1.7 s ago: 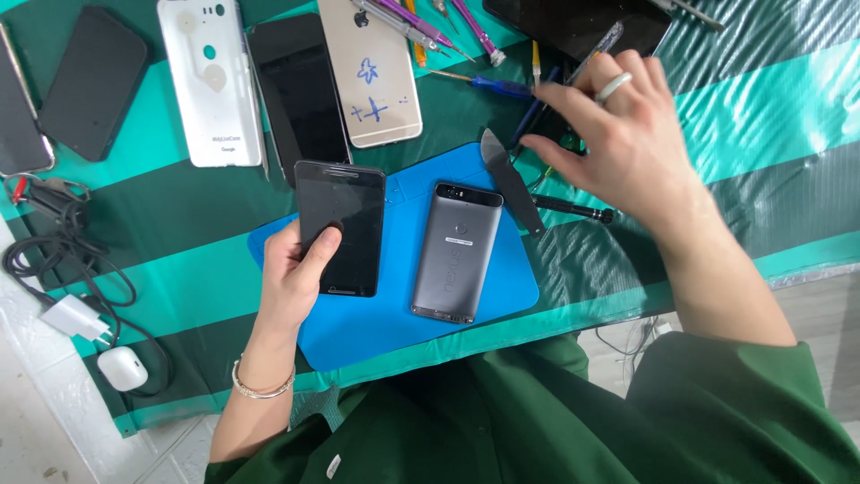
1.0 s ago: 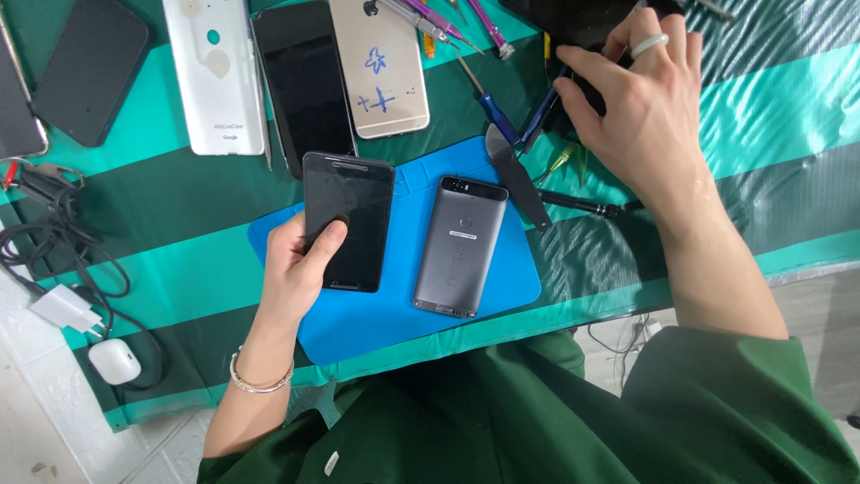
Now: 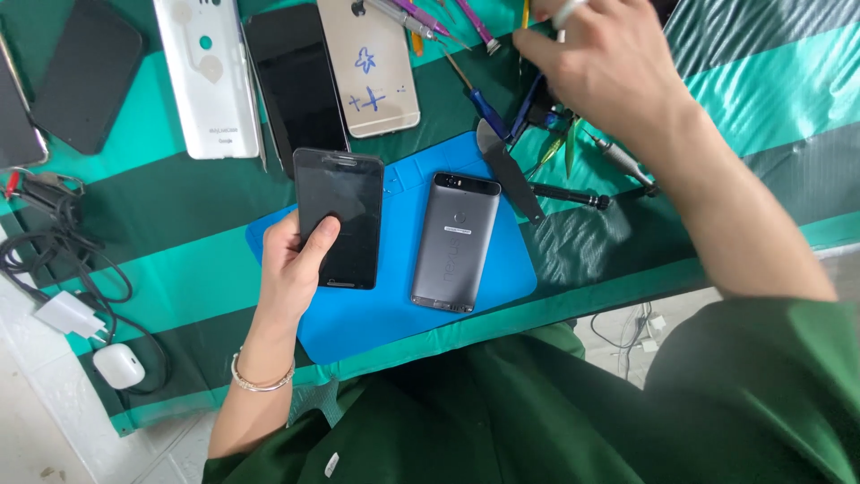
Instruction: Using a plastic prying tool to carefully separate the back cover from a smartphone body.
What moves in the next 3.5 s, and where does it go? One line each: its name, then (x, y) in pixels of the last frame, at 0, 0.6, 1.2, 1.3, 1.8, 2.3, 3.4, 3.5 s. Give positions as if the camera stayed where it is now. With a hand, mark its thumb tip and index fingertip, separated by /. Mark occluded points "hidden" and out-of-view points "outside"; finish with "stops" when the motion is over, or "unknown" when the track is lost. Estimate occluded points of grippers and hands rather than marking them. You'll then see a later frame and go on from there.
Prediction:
yellow-handled blade tool: (525, 16) (515, 104) hidden hidden hidden hidden (521, 103) (524, 91)
left hand: (335, 221)/(318, 253) (332, 225)/(328, 246) (332, 228)/(329, 250) (330, 226)/(335, 242) (331, 227)/(343, 229) (333, 234)/(338, 248) (333, 227)/(328, 250) (332, 225)/(323, 251)
right hand: (537, 26)/(523, 26) (544, 70)/(541, 62) (522, 185)/(504, 182) (534, 166)/(515, 154) (519, 199)/(498, 196) (485, 350)/(459, 321) (515, 84)/(517, 66) (513, 77)/(504, 44)

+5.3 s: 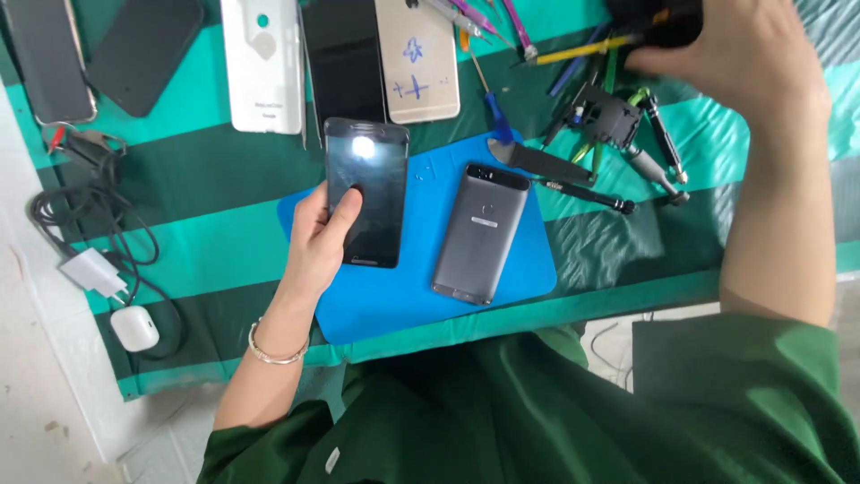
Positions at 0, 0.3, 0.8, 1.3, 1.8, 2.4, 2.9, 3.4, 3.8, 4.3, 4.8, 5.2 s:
dark Nexus smartphone: (365, 192) (357, 202) (368, 217) (359, 198) (386, 239) (293, 319) stops
black smartphone with quad camera: (654, 23) (644, 4) (634, 46) (651, 44) (642, 38) (628, 92) (482, 253) (395, 233) (383, 254) (392, 252) (420, 234) (449, 231)
left hand: (356, 194)/(369, 179) (347, 199)/(360, 162) (362, 231)/(375, 205) (349, 226)/(345, 177) (381, 263)/(385, 219) (409, 275)/(366, 214) (476, 289)/(419, 203) (410, 296)/(431, 207) (412, 314)/(422, 225) (412, 295)/(411, 220) (437, 301)/(390, 220) (456, 333)/(383, 237)
right hand: (642, 65)/outside (661, 48)/outside (616, 153)/(630, 55) (681, 137)/(684, 99) (655, 91)/(679, 15) (709, 94)/(686, 102) (524, 207)/(486, 215) (416, 301)/(400, 164) (429, 327)/(379, 213) (435, 317)/(397, 195) (455, 313)/(417, 213) (474, 321)/(470, 280)

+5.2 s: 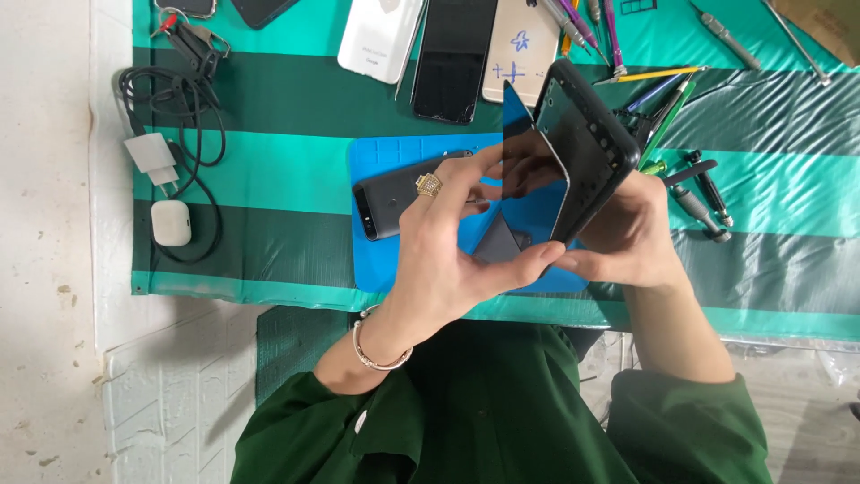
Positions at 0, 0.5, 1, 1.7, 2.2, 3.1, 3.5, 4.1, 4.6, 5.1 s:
black smartphone with quad camera: (578, 155) (560, 160) (542, 163) (582, 160) (584, 172) (581, 170) (580, 168) (595, 173) (602, 182) (596, 182)
left hand: (557, 248)/(508, 153) (555, 208)/(518, 140) (571, 167)/(513, 85) (550, 193)/(587, 178) (542, 181)/(590, 179) (535, 188)/(582, 168) (564, 201)/(585, 165) (566, 201)/(600, 184) (575, 207)/(614, 206) (548, 260)/(551, 276)
right hand: (555, 257)/(558, 223) (567, 241)/(545, 143) (577, 200)/(548, 124) (635, 144)/(553, 134) (640, 151)/(538, 149) (636, 164)/(537, 170) (633, 162)/(539, 131) (645, 170)/(565, 149) (642, 177)/(566, 141) (613, 187)/(560, 141)

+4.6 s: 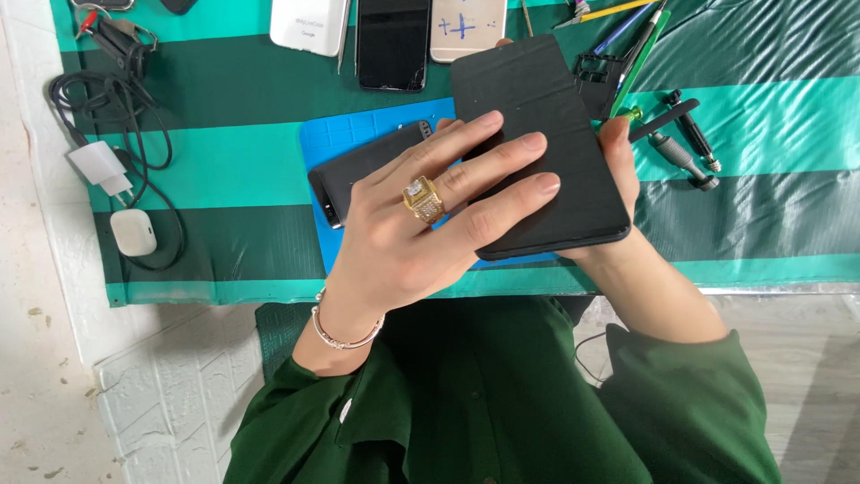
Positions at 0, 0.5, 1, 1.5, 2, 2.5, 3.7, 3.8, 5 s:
black smartphone with quad camera: (540, 148) (537, 149) (536, 163) (541, 149) (525, 142) (553, 123) (530, 128) (530, 126) (571, 160)
left hand: (511, 181)/(547, 178) (483, 246)/(487, 264) (487, 248)/(503, 284) (514, 267)/(491, 253) (538, 282)/(485, 213) (517, 228)/(522, 153) (480, 228)/(497, 144) (478, 227)/(495, 147) (540, 268)/(538, 207)
right hand: (592, 135)/(510, 101) (555, 152)/(498, 103) (553, 160)/(499, 122) (558, 154)/(516, 109) (547, 152)/(511, 119) (530, 166)/(535, 58) (511, 207)/(631, 41) (514, 208)/(639, 41) (590, 270)/(559, 59)

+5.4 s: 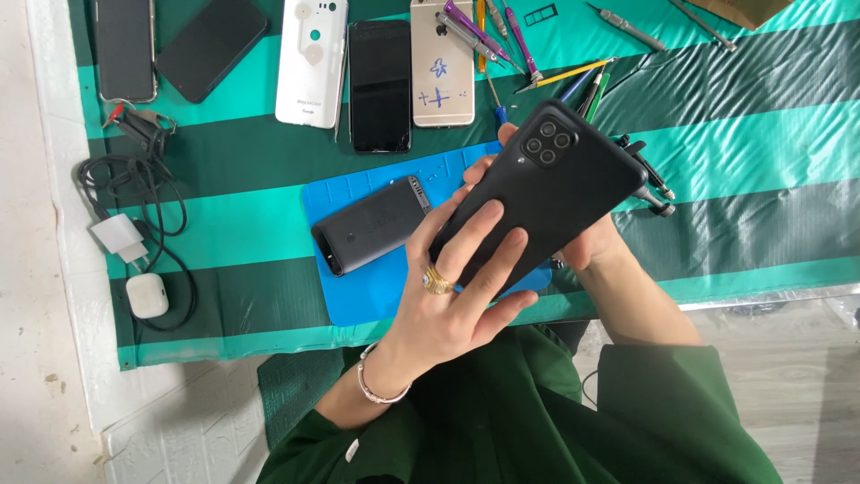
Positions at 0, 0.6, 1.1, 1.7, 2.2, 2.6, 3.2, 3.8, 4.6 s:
black smartphone with quad camera: (537, 199) (497, 280) (498, 309) (499, 307) (500, 310) (505, 313) (505, 309) (495, 289) (492, 278)
left hand: (534, 296)/(523, 237) (458, 265)/(439, 246) (457, 290)/(439, 285) (447, 279)/(436, 289) (443, 282)/(438, 296) (442, 283)/(452, 299) (434, 276)/(451, 298) (432, 275)/(459, 292) (438, 273)/(458, 293)
right hand: (589, 260)/(504, 134) (514, 305)/(452, 230) (471, 279)/(457, 264) (464, 280)/(452, 266) (466, 284)/(454, 268) (468, 292)/(455, 266) (479, 286)/(459, 266) (526, 336)/(460, 241) (493, 296)/(448, 233)

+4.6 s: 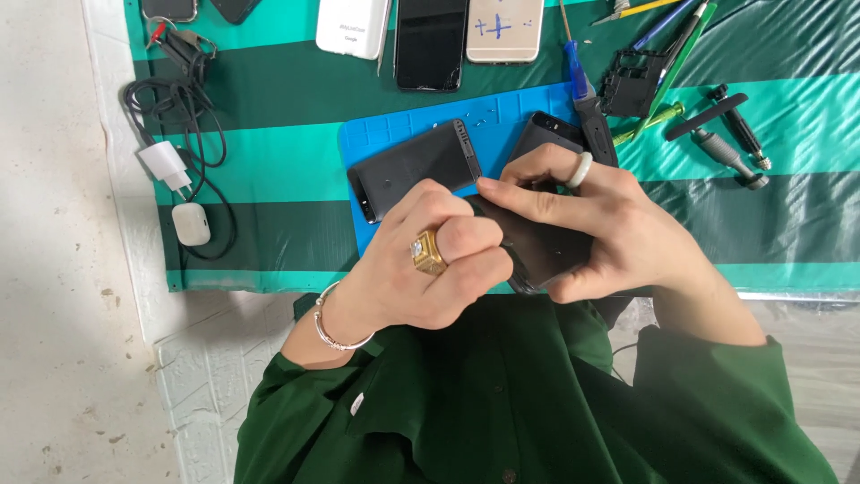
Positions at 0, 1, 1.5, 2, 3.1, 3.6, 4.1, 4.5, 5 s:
dark Nexus smartphone: (411, 167) (411, 167) (411, 167) (390, 194) hidden (425, 56) stops
gray phone back cover with white label: (546, 137) (546, 137) (546, 137) (546, 137) (546, 137) (543, 190) (430, 47) (404, 61) (404, 61)
black smartphone with quad camera: (537, 246) (456, 207) (340, 250) (264, 276) (304, 203) (314, 225) (320, 232) (319, 237) (320, 292)
black prying knife: (597, 130) (597, 130) (597, 130) (597, 130) (597, 130) (597, 130) (597, 130) (597, 130) (611, 119)
left hand: (476, 234)/(496, 260) (455, 276)/(410, 163) (282, 258)/(306, 172) (196, 272)/(244, 193) (248, 171)/(309, 130) (255, 191)/(310, 145) (260, 199)/(313, 153) (258, 208)/(308, 159) (278, 338)/(335, 215)
right hand: (535, 266)/(492, 189) (447, 261)/(466, 152) (552, 192)/(562, 162) (429, 215)/(394, 162) unknown

